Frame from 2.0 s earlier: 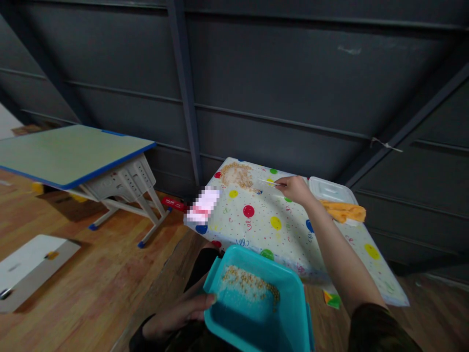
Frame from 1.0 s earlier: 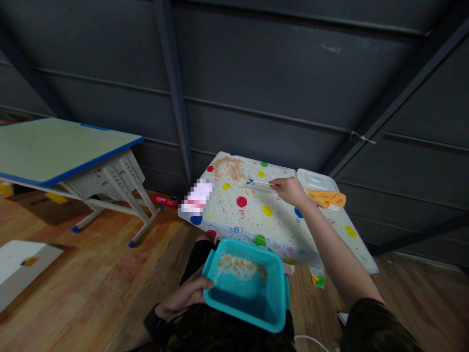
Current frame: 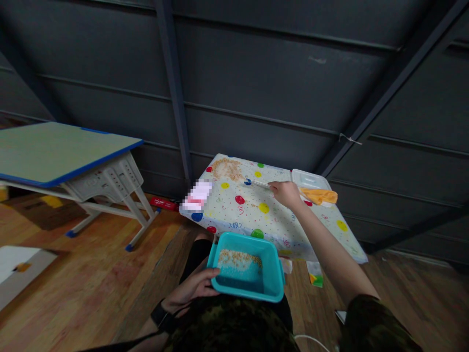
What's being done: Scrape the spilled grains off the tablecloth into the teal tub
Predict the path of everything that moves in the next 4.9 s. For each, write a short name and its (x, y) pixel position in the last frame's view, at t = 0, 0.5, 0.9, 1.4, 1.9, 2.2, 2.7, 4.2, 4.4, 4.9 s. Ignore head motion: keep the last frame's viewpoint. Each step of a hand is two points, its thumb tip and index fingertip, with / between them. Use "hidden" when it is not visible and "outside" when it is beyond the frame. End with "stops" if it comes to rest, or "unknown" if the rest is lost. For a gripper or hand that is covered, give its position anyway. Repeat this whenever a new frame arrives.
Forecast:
white slotted scraper: (259, 185) (260, 209) (262, 201) (252, 192) (258, 209) (264, 206) (277, 199) (267, 203) (270, 200) (266, 215)
right hand: (274, 187)/(269, 185) (279, 218)/(270, 213) (281, 204)/(276, 200) (268, 191)/(263, 190) (278, 209)/(271, 208) (282, 205)/(276, 203) (282, 189)/(280, 189) (273, 189)/(270, 188) (275, 189)/(273, 188) (267, 201)/(263, 200)

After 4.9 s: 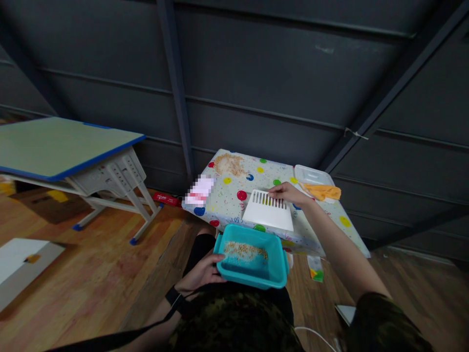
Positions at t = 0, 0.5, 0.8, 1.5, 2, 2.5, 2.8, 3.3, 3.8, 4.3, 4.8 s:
teal plastic tub: (251, 256) (248, 258) (243, 257) (244, 256) (243, 256) (241, 253) (242, 252) (242, 250) (242, 249) (243, 250) (244, 257)
white slotted scraper: (268, 210) (266, 183) (259, 175) (256, 175) (253, 186) (255, 185) (254, 194) (254, 207) (261, 198) (259, 210) (267, 175)
left hand: (223, 256)/(232, 253) (220, 256)/(229, 255) (215, 255)/(223, 252) (215, 253)/(223, 247) (214, 253)/(223, 250) (214, 252)/(224, 249) (213, 252)/(223, 249) (214, 251)/(223, 245) (215, 251)/(224, 249) (215, 251)/(224, 249) (216, 253)/(225, 254)
right hand: (270, 196)/(266, 195) (272, 175)/(272, 174) (264, 165)/(263, 164) (257, 166)/(257, 165) (253, 176)/(251, 175) (256, 174)/(254, 173) (255, 183)/(252, 182) (255, 193)/(253, 194) (264, 184)/(261, 185) (261, 195)/(258, 197) (272, 163)/(273, 164)

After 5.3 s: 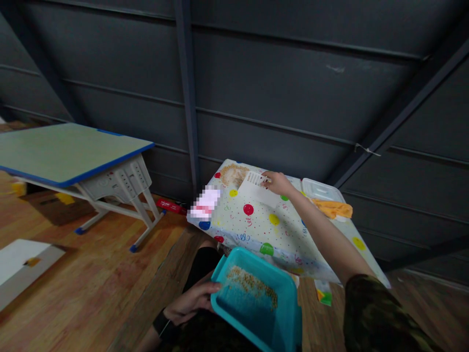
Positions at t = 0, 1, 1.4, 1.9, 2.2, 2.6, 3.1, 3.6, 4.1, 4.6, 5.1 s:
white slotted scraper: (256, 187) (264, 185) (268, 182) (261, 189) (261, 187) (258, 191) (262, 192) (262, 180) (246, 181) (258, 182) (263, 175)
left hand: (220, 284)/(230, 286) (217, 295)/(227, 289) (216, 280)/(223, 285) (223, 288)/(231, 285) (218, 292)/(226, 292) (219, 286)/(232, 276) (219, 288)/(233, 278) (218, 287)/(229, 276) (218, 287)/(230, 276) (218, 288)/(230, 275) (219, 286)/(229, 267)
right hand: (263, 183)/(261, 177) (269, 184)/(267, 177) (276, 181)/(275, 175) (267, 192)/(263, 187) (267, 190)/(264, 185) (264, 195)/(261, 190) (265, 183)/(265, 178) (265, 173)/(265, 170) (251, 173)/(251, 169) (261, 175)/(263, 172) (268, 170)/(269, 166)

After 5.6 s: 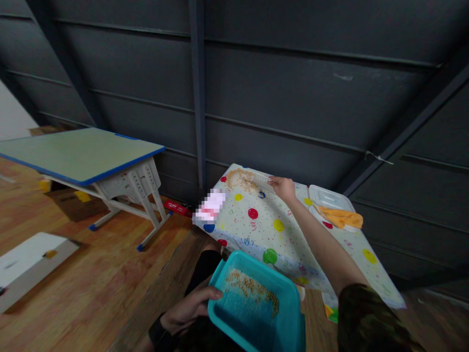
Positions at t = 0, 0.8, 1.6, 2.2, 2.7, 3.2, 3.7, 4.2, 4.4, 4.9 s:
white slotted scraper: (263, 180) (264, 189) (259, 199) (266, 195) (265, 199) (262, 201) (267, 202) (259, 204) (260, 199) (260, 202)
left hand: (221, 292)/(233, 277) (223, 292)/(234, 276) (223, 294)/(236, 288) (222, 293)/(234, 283) (223, 293)/(237, 285) (223, 294)/(238, 289) (225, 293)/(238, 281) (225, 293)/(237, 278) (225, 293)/(237, 281) (225, 293)/(237, 276)
right hand: (270, 182)/(269, 178) (273, 193)/(270, 190) (271, 201)/(265, 198) (277, 199)/(272, 196) (276, 200)/(272, 197) (276, 203)/(271, 200) (278, 207)/(275, 202) (270, 208)/(266, 203) (270, 201)/(265, 198) (272, 203)/(269, 200)

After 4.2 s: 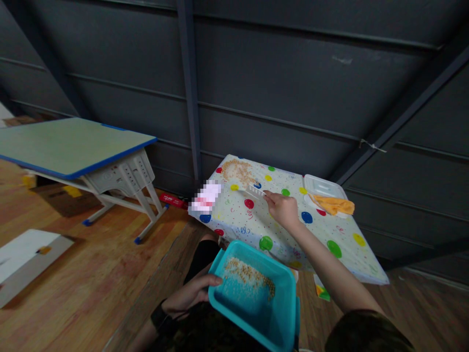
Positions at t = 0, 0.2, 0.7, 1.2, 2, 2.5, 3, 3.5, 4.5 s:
teal plastic tub: (254, 293) (253, 293) (254, 293) (251, 291) (246, 281) (243, 275) (239, 271) (240, 267) (242, 260)
white slotted scraper: (255, 194) (256, 188) (256, 192) (254, 195) (255, 200) (274, 194) (269, 203) (268, 202) (264, 220)
right hand: (266, 197)/(262, 192) (266, 190)/(261, 187) (268, 193)/(265, 190) (265, 197)/(261, 194) (268, 200)/(263, 199) (282, 188)/(283, 183) (275, 195)/(273, 191) (271, 194)/(270, 189) (267, 210)/(261, 202)

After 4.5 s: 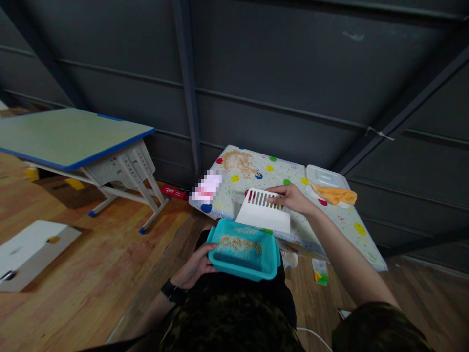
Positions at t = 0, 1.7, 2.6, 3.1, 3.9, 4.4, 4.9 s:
white slotted scraper: (265, 210) (271, 178) (258, 172) (256, 174) (256, 183) (256, 192) (258, 208)
right hand: (268, 199)/(262, 193) (275, 169)/(276, 165) (262, 164)/(260, 160) (260, 165)/(258, 161) (258, 174)/(255, 170) (258, 183)/(256, 179) (262, 197)/(256, 193)

